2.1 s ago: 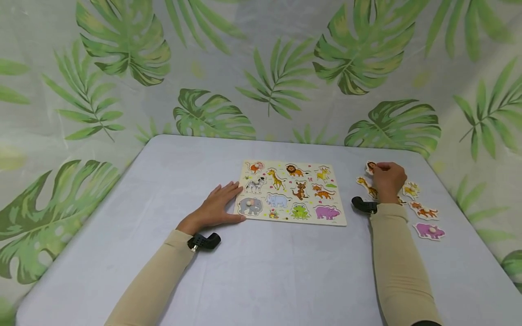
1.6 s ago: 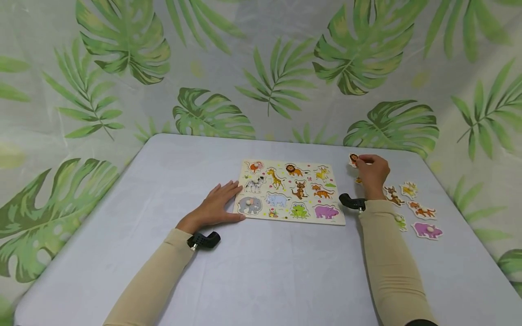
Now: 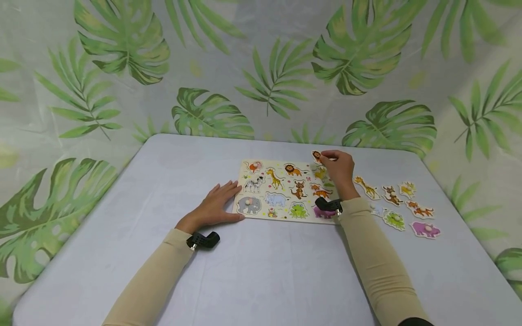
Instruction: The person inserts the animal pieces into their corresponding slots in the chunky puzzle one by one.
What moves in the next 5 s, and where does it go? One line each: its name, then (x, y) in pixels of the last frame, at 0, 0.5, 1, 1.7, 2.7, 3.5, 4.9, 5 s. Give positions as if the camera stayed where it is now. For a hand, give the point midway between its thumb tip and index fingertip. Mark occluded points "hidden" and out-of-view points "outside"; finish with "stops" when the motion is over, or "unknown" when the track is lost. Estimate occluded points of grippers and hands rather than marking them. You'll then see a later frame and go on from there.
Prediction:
lion puzzle piece: (321, 158) (308, 155) (303, 157) (297, 163) (293, 169) stops
right hand: (323, 155) (312, 151) (306, 154) (301, 159) (296, 165) stops

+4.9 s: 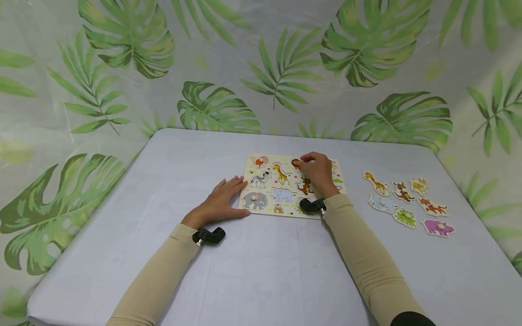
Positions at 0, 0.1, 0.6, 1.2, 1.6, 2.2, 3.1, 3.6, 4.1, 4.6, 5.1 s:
right hand: (302, 161) (303, 160) (313, 156) (324, 151) (324, 147) (342, 146) (365, 150) (381, 152) (397, 154) (409, 159) (417, 165)

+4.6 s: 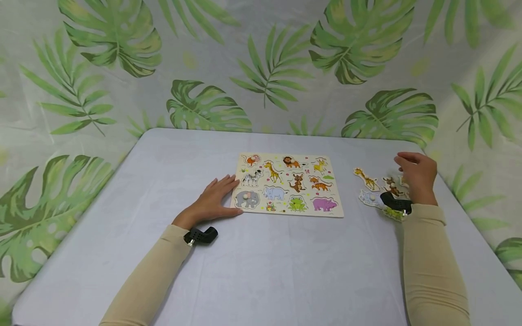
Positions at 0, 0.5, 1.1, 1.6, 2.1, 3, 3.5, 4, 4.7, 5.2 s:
small yellow animal puzzle piece: (404, 180) (404, 180) (404, 180) (404, 180) (407, 181) (406, 179) (398, 170) (388, 166) (374, 164) (362, 165)
right hand: (397, 155) (405, 161) (408, 170) (407, 174) (407, 177) (410, 175) (402, 168) (390, 162) (377, 161) (366, 161)

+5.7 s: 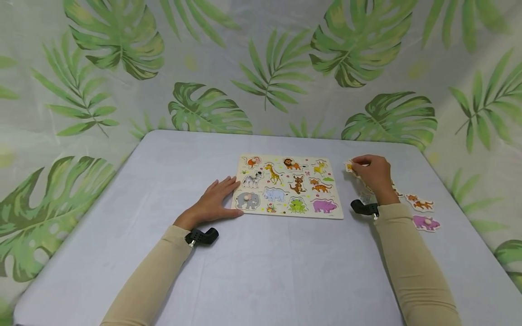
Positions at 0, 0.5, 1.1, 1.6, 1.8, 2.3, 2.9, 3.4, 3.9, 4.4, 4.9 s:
small yellow animal puzzle piece: (351, 167) (345, 165) (338, 156) (328, 155) (326, 158) (322, 164) (320, 167) stops
right hand: (355, 163) (349, 160) (342, 152) (332, 151) (330, 154) (325, 158) (324, 162) stops

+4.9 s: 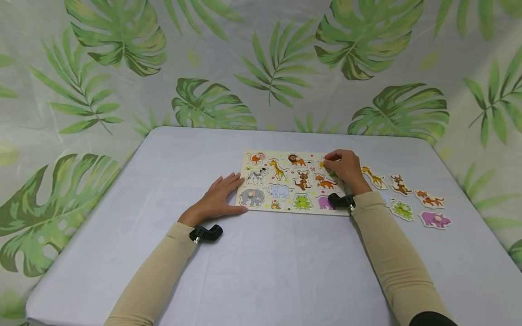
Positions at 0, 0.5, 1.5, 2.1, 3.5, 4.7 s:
right hand: (327, 160) (334, 155) (364, 155) (370, 159) (375, 168) (375, 171)

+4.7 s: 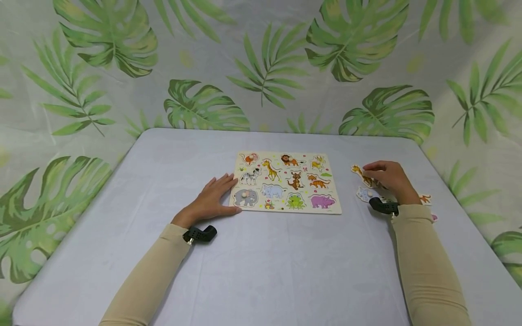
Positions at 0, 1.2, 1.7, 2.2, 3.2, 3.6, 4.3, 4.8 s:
giraffe puzzle piece: (364, 177) (364, 176) (363, 176) (363, 176) (361, 174) (360, 173) (351, 172) (341, 169)
right hand: (365, 170) (364, 172) (364, 172) (364, 172) (362, 169) (360, 169) (351, 167) (342, 165)

